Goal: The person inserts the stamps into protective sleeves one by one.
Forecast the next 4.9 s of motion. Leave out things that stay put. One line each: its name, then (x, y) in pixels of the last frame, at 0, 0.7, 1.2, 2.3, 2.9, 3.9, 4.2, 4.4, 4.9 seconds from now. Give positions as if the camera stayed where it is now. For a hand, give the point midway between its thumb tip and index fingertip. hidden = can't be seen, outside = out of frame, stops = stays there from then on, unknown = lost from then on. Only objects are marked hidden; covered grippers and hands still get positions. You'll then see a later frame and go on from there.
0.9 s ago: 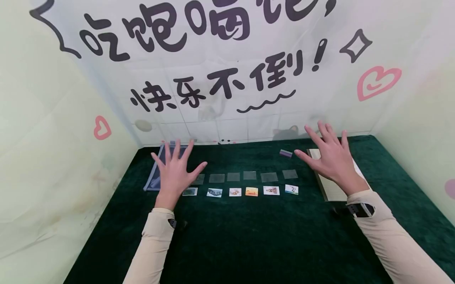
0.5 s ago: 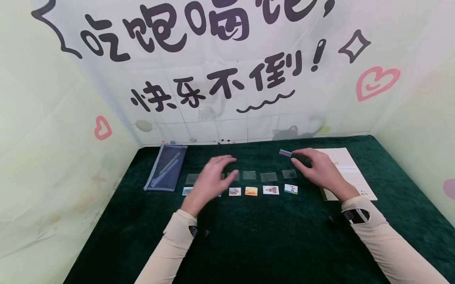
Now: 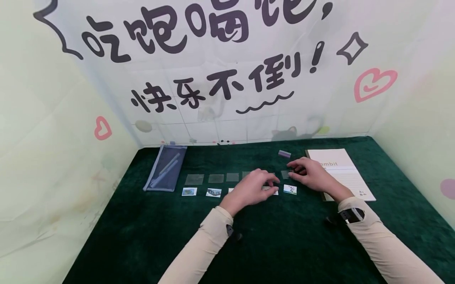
panda stamp: (290, 189) (290, 189) (290, 188) (267, 168) stops
clear plastic sleeve: (287, 174) (288, 172) (291, 176) (277, 175) stops
left hand: (280, 187) (290, 189) (289, 186) (266, 166) (266, 167) stops
right hand: (290, 170) (291, 173) (292, 172) (282, 173) stops

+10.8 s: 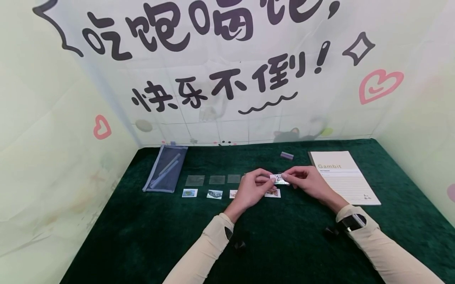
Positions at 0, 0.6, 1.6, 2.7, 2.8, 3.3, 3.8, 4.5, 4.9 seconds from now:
panda stamp: (277, 179) (278, 181) (279, 182) (289, 185) (290, 186) (290, 188) (290, 187) hidden hidden
clear plastic sleeve: (282, 180) (281, 181) (281, 182) (289, 185) (291, 186) (291, 188) (290, 187) hidden hidden
white stamp with red figure: (273, 193) (273, 193) (273, 193) (273, 193) (273, 193) (273, 193) (271, 186) (244, 181) (246, 181)
left hand: (276, 179) (277, 180) (278, 182) (275, 188) (275, 190) (273, 192) (270, 185) (242, 179) (243, 180)
right hand: (285, 175) (284, 177) (283, 179) (289, 180) (290, 181) (291, 184) (282, 176) (270, 183) (269, 183)

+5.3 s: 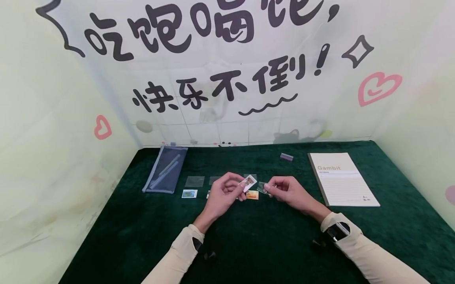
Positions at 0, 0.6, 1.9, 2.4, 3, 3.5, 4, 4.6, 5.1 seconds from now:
white stamp with red figure: (249, 183) (251, 185) (253, 190) stops
left hand: (245, 182) (247, 187) (249, 190) stops

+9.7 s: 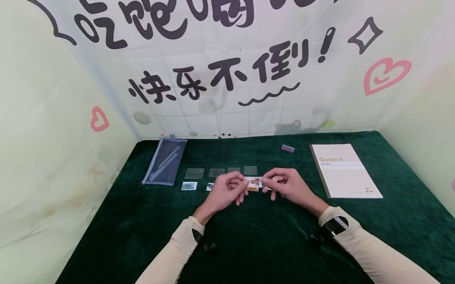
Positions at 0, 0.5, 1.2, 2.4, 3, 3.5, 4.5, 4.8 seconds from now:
white stamp with red figure: (253, 182) (256, 184) (257, 186) (258, 187) (270, 179) (270, 182) stops
clear plastic sleeve: (259, 182) (259, 184) (258, 186) (260, 187) (271, 179) (270, 182) stops
right hand: (265, 180) (264, 183) (263, 184) (262, 183) (271, 176) (271, 180) (257, 169) (253, 170)

